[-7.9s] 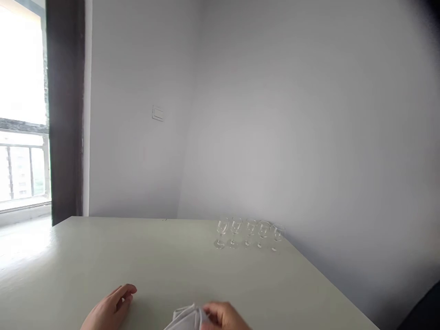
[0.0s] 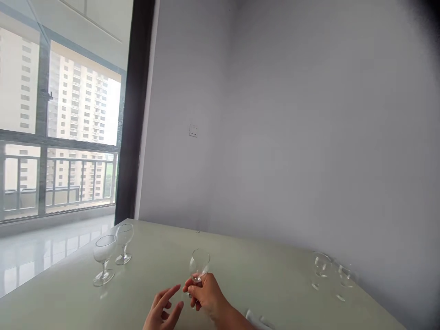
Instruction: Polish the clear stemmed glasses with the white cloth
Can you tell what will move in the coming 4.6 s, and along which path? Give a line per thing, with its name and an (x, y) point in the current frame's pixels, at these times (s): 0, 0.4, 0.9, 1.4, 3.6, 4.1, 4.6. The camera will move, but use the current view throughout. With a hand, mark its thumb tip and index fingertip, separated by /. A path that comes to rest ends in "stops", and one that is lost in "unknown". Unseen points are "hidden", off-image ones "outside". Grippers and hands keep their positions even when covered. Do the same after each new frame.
clear stemmed glass: (198, 270) (175, 285) (167, 284) (132, 272) hidden (88, 273) (88, 273)
clear stemmed glass: (320, 270) (320, 270) (320, 270) hidden (314, 265) (274, 253) (195, 276)
left hand: (181, 299)/(180, 287) (177, 300)/(177, 291) (168, 296)/(169, 286) (140, 277)/(140, 272) unknown
right hand: (187, 288)/(186, 287) (161, 300)/(157, 310) (179, 306)/(178, 295) (176, 310)/(175, 302) (303, 265)/(303, 266) (264, 256)/(264, 258) (187, 295)/(186, 292)

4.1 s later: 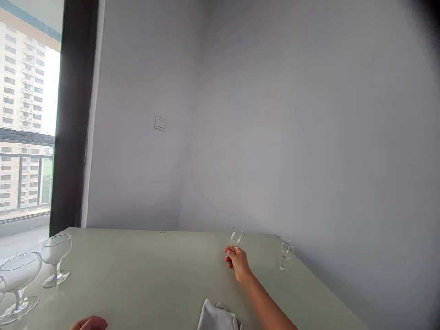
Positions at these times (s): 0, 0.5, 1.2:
clear stemmed glass: (235, 243) (144, 283) (78, 328)
right hand: (226, 247)/(226, 249) (137, 305)/(138, 302) (127, 313)/(128, 324)

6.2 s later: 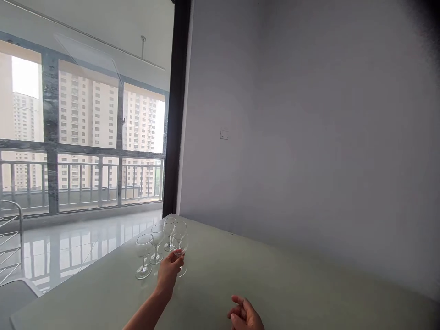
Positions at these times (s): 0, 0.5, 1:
clear stemmed glass: (180, 250) (172, 248) (170, 249)
left hand: (186, 254)/(184, 252) (175, 245)/(175, 248) (189, 271)/(185, 264)

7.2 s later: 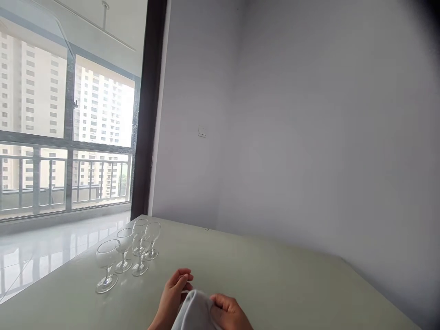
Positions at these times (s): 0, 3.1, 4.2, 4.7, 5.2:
white cloth: (195, 312) (214, 278) (225, 300) (227, 293) (232, 287)
clear stemmed glass: (140, 253) (209, 281) (221, 295) (221, 288) (224, 283)
left hand: (191, 272)/(192, 275) (206, 281)/(209, 279) (217, 304)/(221, 273) (221, 309)/(219, 282) (219, 289)/(219, 282)
right hand: (212, 300)/(206, 309) (216, 314)/(206, 281) (224, 320)/(221, 317) (223, 307)/(224, 308) (230, 297)/(228, 291)

